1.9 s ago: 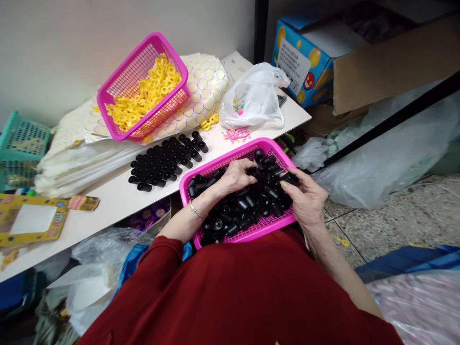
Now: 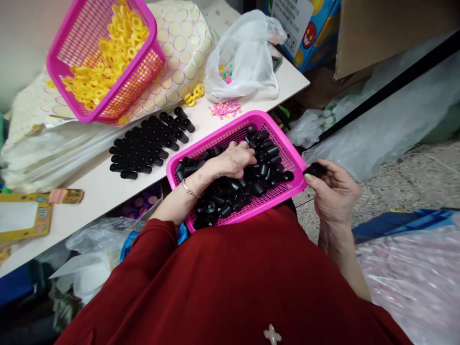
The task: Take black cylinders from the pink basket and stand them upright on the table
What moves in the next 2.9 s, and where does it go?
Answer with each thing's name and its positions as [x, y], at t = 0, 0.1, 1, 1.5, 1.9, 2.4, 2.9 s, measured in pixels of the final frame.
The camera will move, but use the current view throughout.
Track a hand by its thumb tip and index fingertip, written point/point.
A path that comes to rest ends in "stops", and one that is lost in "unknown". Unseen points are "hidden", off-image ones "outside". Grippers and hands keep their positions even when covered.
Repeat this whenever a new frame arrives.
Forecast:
black plastic cylinder: [316, 171] [314, 171] [292, 182] [290, 183] [268, 179] [282, 181] [276, 183]
left hand: [241, 173]/[252, 172] [235, 168]/[245, 167] [244, 205]/[242, 203] [254, 194]/[254, 192] [255, 180]/[258, 178] [251, 198]/[255, 196] [264, 188]/[265, 174]
right hand: [301, 174]/[316, 160] [301, 174]/[316, 160] [282, 188]/[293, 171] [282, 189]/[291, 172] [263, 185]/[270, 173] [274, 186]/[283, 173] [273, 187]/[277, 175]

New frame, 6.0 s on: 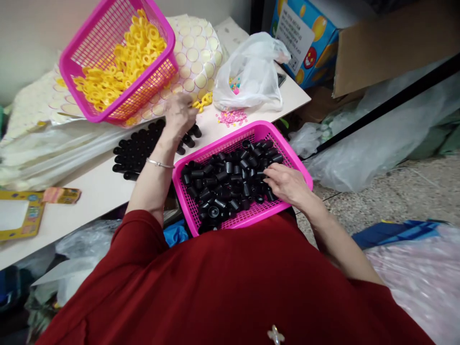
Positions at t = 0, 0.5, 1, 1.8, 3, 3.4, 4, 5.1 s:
black plastic cylinder: hidden [266, 172] [292, 174] [290, 184] [265, 167] [208, 137] hidden hidden
left hand: [199, 110]/[197, 111] [241, 190]/[246, 177] unknown

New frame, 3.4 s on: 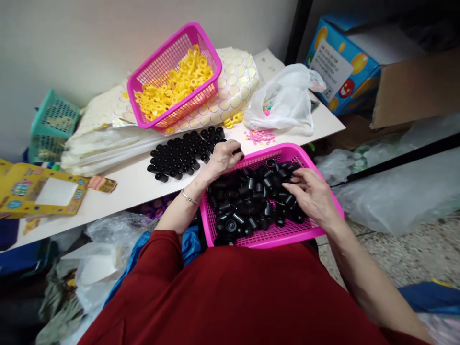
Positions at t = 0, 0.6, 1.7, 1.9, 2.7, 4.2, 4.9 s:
black plastic cylinder: hidden hidden hidden hidden [297, 189] [218, 148] hidden
left hand: [243, 155]/[242, 158] [231, 149]/[232, 147] [247, 156]/[247, 159] [245, 183]/[251, 188] [276, 211]/[281, 188] [218, 154]/[219, 153] [248, 183]/[253, 186]
right hand: [282, 183]/[287, 176] [279, 191]/[283, 188] [268, 185]/[267, 185] [269, 186]/[262, 184] [294, 193]/[299, 183] [289, 182]/[280, 181] [286, 194]/[284, 192]

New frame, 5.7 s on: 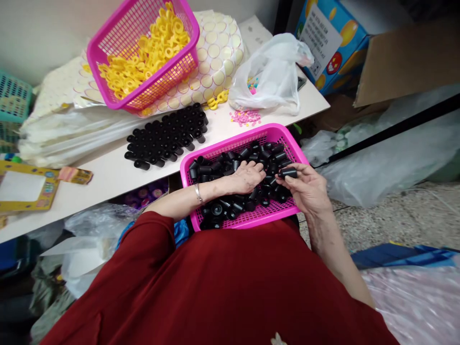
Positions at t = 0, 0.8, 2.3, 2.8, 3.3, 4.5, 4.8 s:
black plastic cylinder: [288, 172] [278, 178] [193, 141] hidden hidden hidden hidden
left hand: [250, 181]/[259, 179] [261, 185]/[273, 162] [196, 144]/[194, 143] unknown
right hand: [282, 176]/[289, 167] [269, 182]/[270, 172] [277, 186]/[269, 190] [274, 195]/[268, 194] [273, 191]/[273, 184] [288, 185]/[290, 173] [287, 185]/[289, 173]

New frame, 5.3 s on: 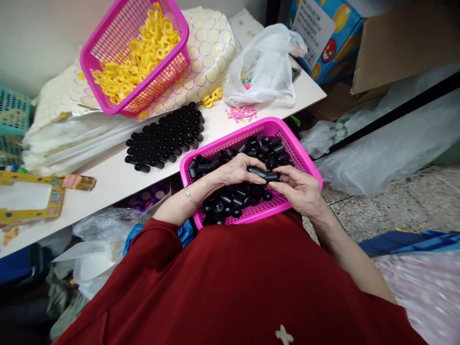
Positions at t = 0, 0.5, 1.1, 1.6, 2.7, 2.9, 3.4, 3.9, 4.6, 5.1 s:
black plastic cylinder: [257, 172] [246, 165] [179, 156] [148, 170] [153, 170] stops
black plastic cylinder: [273, 176] [262, 172] [256, 172] [260, 172] [262, 176] [263, 174] [257, 176] [249, 180] [123, 182] [126, 167]
left hand: [266, 183]/[266, 174] [254, 173]/[255, 164] [189, 160]/[182, 153] [159, 166]/[154, 168] [251, 185]/[251, 177] [253, 186]/[254, 176] [250, 185]/[250, 176] [252, 189]/[252, 179] [135, 169]/[136, 175] [135, 158]/[128, 163]
right hand: [268, 182]/[271, 172] [262, 177]/[263, 166] [256, 177]/[257, 169] [260, 176]/[261, 170] [262, 181]/[261, 171] [262, 180]/[262, 171] [258, 181]/[256, 173] [252, 183]/[252, 175] [252, 178]/[258, 172] [250, 179]/[245, 181]

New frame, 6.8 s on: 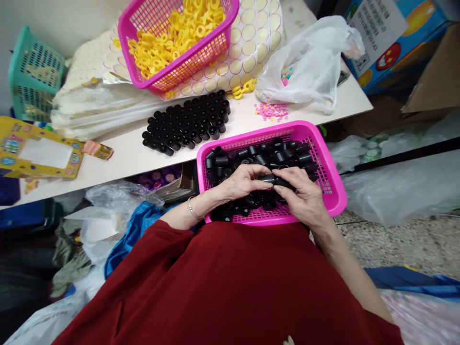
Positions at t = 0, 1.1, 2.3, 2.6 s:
black plastic cylinder: [267, 179] [268, 179] [171, 153] [171, 149]
black plastic cylinder: [282, 181] [290, 175] [278, 179] hidden
left hand: [277, 188]/[274, 180] [277, 185]/[274, 178] [182, 153]/[172, 150] [180, 151]/[169, 149]
right hand: [275, 184]/[271, 172] [290, 177]/[296, 180] [272, 181]/[271, 176] [261, 171]/[251, 168]

